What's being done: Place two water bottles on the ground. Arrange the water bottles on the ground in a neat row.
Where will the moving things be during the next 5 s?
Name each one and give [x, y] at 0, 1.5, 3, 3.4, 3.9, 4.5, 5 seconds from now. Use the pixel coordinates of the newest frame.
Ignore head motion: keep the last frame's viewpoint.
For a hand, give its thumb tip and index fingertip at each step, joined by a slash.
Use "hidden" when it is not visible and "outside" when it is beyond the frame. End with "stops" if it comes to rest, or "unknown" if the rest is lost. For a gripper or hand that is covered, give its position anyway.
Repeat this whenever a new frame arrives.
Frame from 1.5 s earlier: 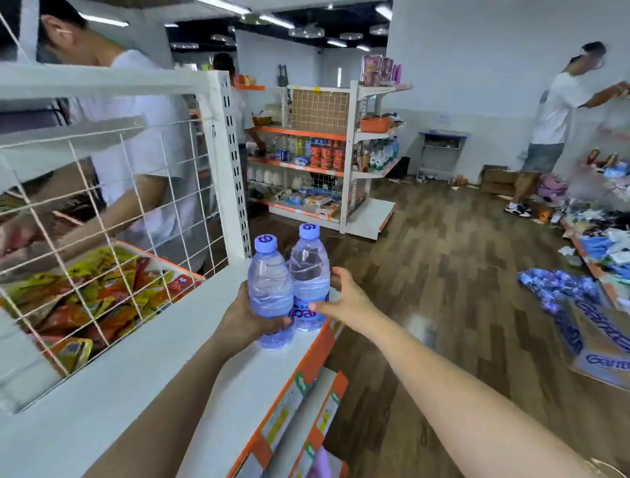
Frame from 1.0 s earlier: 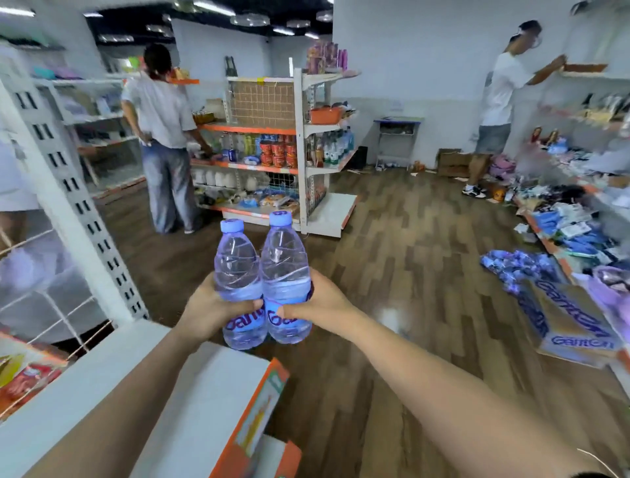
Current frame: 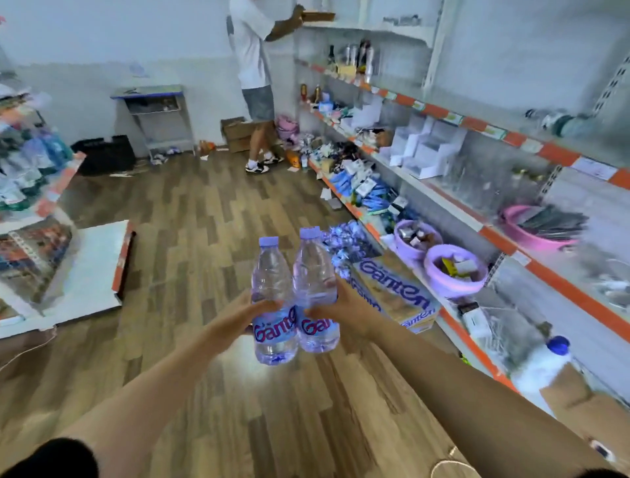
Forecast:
Ganten water bottle: [273, 303] [343, 207] [351, 284] [351, 284] [351, 285] stops
Ganten water bottle: [316, 291] [353, 214] [355, 290] stops
left hand: [281, 310]/[286, 299] [339, 204]/[344, 202] [345, 286]/[348, 278] [345, 285]/[350, 279] [343, 286]/[349, 281] [344, 258]/[354, 256] [352, 249]/[359, 246]
right hand: [304, 313]/[307, 285] [343, 212]/[355, 216] [348, 292]/[359, 293] [348, 291]/[358, 289] [347, 291]/[360, 291] [356, 255]/[366, 259] [362, 257]/[369, 260]

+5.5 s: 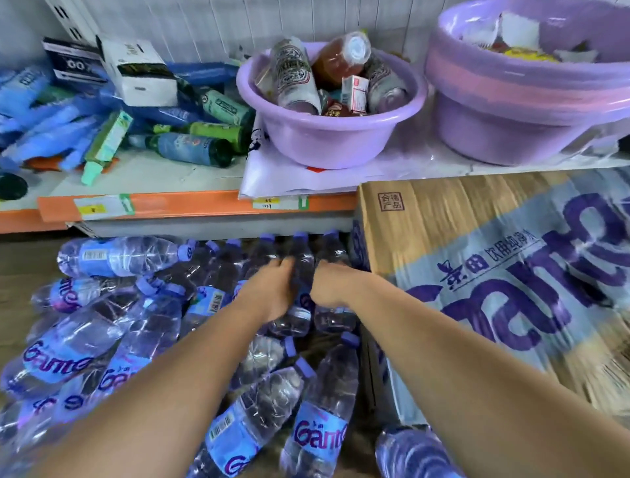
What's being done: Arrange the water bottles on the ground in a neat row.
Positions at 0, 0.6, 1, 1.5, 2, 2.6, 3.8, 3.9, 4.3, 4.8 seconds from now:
Ganten water bottle: [297, 291] [295, 300] [277, 297] [270, 298] [277, 252] [264, 252] [233, 303] stops
Ganten water bottle: [334, 291] [341, 291] [326, 297] [318, 297] [315, 260] [304, 253] [284, 295] stops
Ganten water bottle: [258, 357] [258, 357] [258, 357] [258, 357] [258, 357] [258, 357] [251, 385] [245, 386] [239, 357] [274, 288]
Ganten water bottle: [323, 412] [323, 412] [323, 412] [323, 412] [323, 412] [323, 412] [335, 437] [337, 443] [313, 444] [315, 366]
left hand: [293, 288]/[289, 263] [311, 276]/[293, 256] [295, 274]/[283, 250] [300, 247]/[283, 250] [298, 228]/[296, 207] [288, 222]/[297, 201] [277, 392]/[293, 366] [283, 385]/[292, 356] [259, 319]/[261, 304] [285, 252]/[266, 247]
right hand: [320, 285]/[325, 277] [318, 255]/[331, 236] [306, 266]/[311, 253] [305, 259]/[314, 235] [324, 224]/[318, 207] [334, 216]/[325, 199] [340, 370]/[340, 359] [346, 379]/[343, 366] [302, 387]/[302, 375] [314, 314]/[324, 313]

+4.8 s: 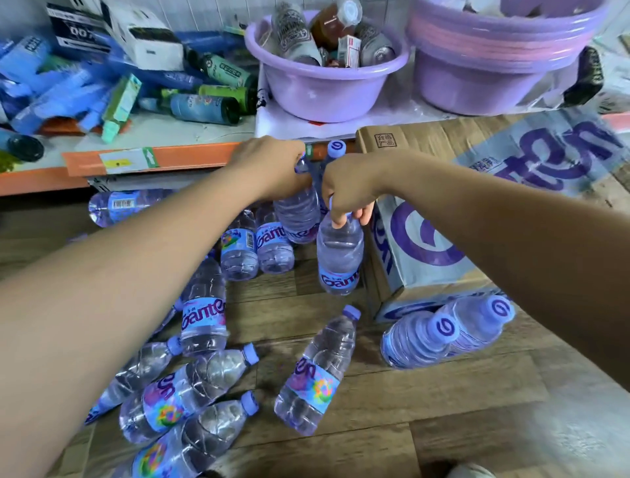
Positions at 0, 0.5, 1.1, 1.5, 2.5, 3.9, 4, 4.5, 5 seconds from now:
Ganten water bottle: [340, 251] [343, 222] [343, 221] [340, 223] [338, 219] [337, 219] [337, 218] [335, 193] [335, 193]
Ganten water bottle: [317, 373] [317, 373] [317, 373] [317, 373] [317, 373] [317, 373] [317, 373] [317, 373] [293, 343]
left hand: [307, 174]/[292, 169] [324, 204]/[304, 184] [310, 198]/[304, 175] [308, 208]/[307, 185] [321, 223]/[315, 198] [327, 215]/[303, 202] [331, 214]/[306, 198] [260, 233]/[248, 206] [283, 210]/[256, 202]
right hand: [334, 219]/[342, 216] [342, 191]/[342, 190] [342, 187]/[340, 174] [340, 205]/[336, 184] [343, 221]/[322, 183] [342, 207]/[329, 180] [343, 201]/[329, 176] [310, 267]/[318, 258] [327, 316]/[330, 309]

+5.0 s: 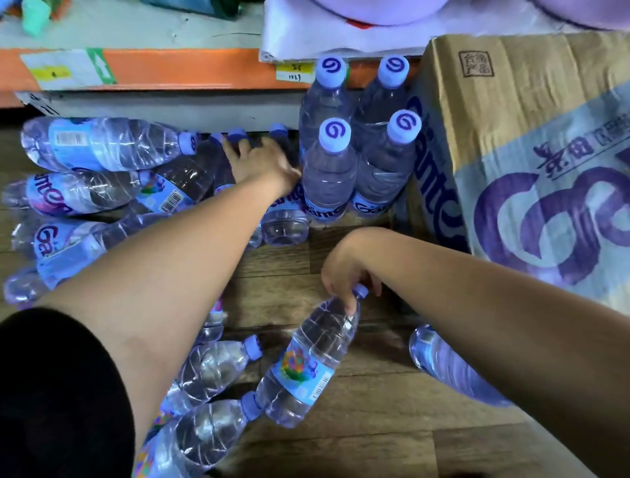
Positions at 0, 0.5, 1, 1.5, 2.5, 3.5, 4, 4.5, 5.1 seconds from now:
Ganten water bottle: [285, 197] [274, 193] [281, 267] [317, 317] [326, 269] [338, 247] [333, 237] [325, 225] [325, 225]
Ganten water bottle: [310, 360] [293, 341] [346, 324] [397, 304] [402, 269] [400, 247] [396, 242] [388, 222] [388, 222]
Ganten water bottle: [106, 144] [106, 144] [106, 144] [106, 144] [106, 144] [106, 144] [106, 144] [106, 144] [82, 139]
Ganten water bottle: [241, 227] [241, 227] [241, 227] [241, 227] [241, 227] [241, 227] [241, 227] [241, 227] [236, 198]
left hand: [298, 160]/[261, 146] [291, 147]/[250, 121] [284, 155]/[256, 148] [332, 223]/[303, 176] [344, 213]/[318, 191] [362, 225]/[338, 187] [343, 232]/[328, 184] [217, 110]/[198, 116] [161, 142]/[158, 124]
right hand: [348, 308]/[351, 293] [307, 280]/[306, 272] [342, 217]/[336, 217] [384, 217]/[369, 208] [377, 218]/[395, 181] [390, 213]/[390, 190] [393, 217]/[391, 193] [318, 133]/[301, 124] [230, 158]/[238, 144]

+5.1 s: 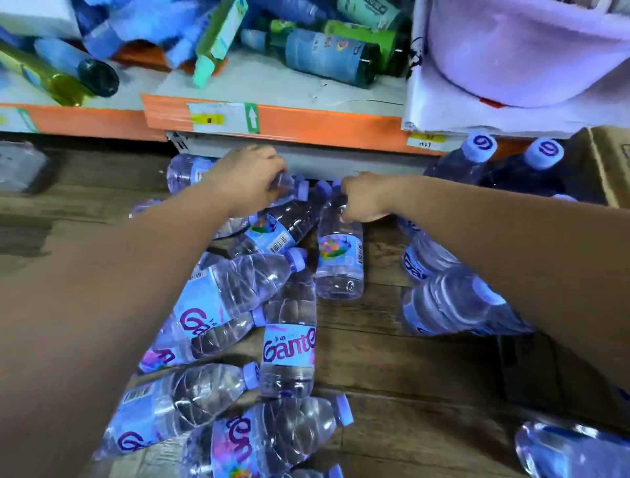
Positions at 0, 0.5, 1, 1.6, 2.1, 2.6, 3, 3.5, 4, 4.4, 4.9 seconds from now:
Ganten water bottle: [222, 177] [218, 174] [202, 160] [449, 279] [494, 474] [515, 459] [507, 420] [483, 398] [471, 380] [458, 370] [458, 370]
Ganten water bottle: [340, 246] [344, 249] [348, 265] [426, 334] [525, 466] [566, 431] [577, 422] [553, 403] [556, 398] [554, 382] [554, 382]
left hand: [285, 187]/[282, 170] [299, 205]/[298, 187] [253, 110]/[227, 77] [374, 121]/[346, 62] [429, 350]/[437, 295] [479, 402]/[511, 382] [492, 389]/[518, 371] [489, 381]/[512, 366] [523, 398]/[542, 345] [500, 246]/[474, 220] [309, 188]/[309, 138]
right hand: [344, 209]/[348, 196] [319, 213]/[336, 188] [333, 197]/[348, 198] [411, 264]/[390, 232] [543, 437]/[482, 407] [592, 418]/[556, 399] [608, 413]/[569, 381] [583, 400]/[548, 366] [574, 390]/[538, 338] [515, 246]/[509, 230] [369, 218]/[360, 191]

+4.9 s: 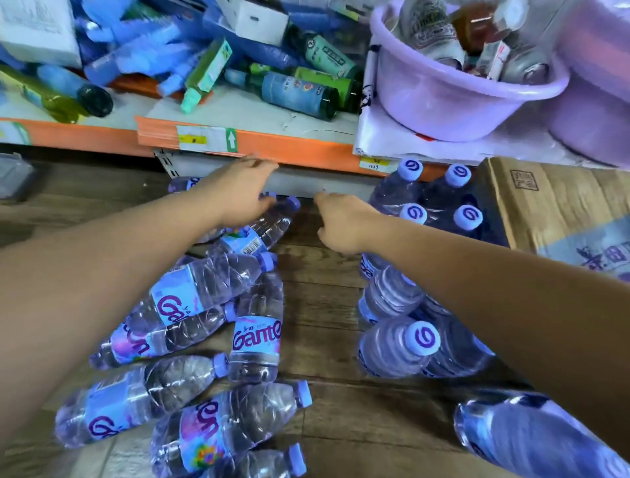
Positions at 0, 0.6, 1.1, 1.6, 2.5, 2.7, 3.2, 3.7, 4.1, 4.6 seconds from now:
Ganten water bottle: [202, 189] [216, 191] [216, 192] [212, 191] [300, 197] [300, 201] [300, 199] [291, 198] [278, 207] [277, 213]
Ganten water bottle: [258, 232] [251, 233] [258, 237] [253, 221] [352, 208] [350, 199] [350, 204] [338, 197] stops
Ganten water bottle: [257, 328] [257, 328] [257, 328] [257, 328] [257, 328] [257, 328] [257, 328] [257, 328] [307, 326] [304, 321]
left hand: [276, 197]/[277, 158] [240, 221]/[264, 193] [254, 203]/[270, 184] [234, 199]/[238, 184] [310, 166]/[313, 150] [306, 177]/[313, 163] [309, 173]/[315, 161] [304, 171]/[306, 149] [287, 189]/[291, 173] [291, 187]/[294, 166]
right hand: [326, 223]/[320, 202] [294, 221]/[284, 198] [303, 238]/[302, 225] [269, 196]/[285, 201] [345, 182]/[348, 159] [347, 181]/[345, 162] [344, 177]/[353, 162] [340, 200]/[348, 209] [315, 264]/[307, 256] [310, 263]/[309, 261]

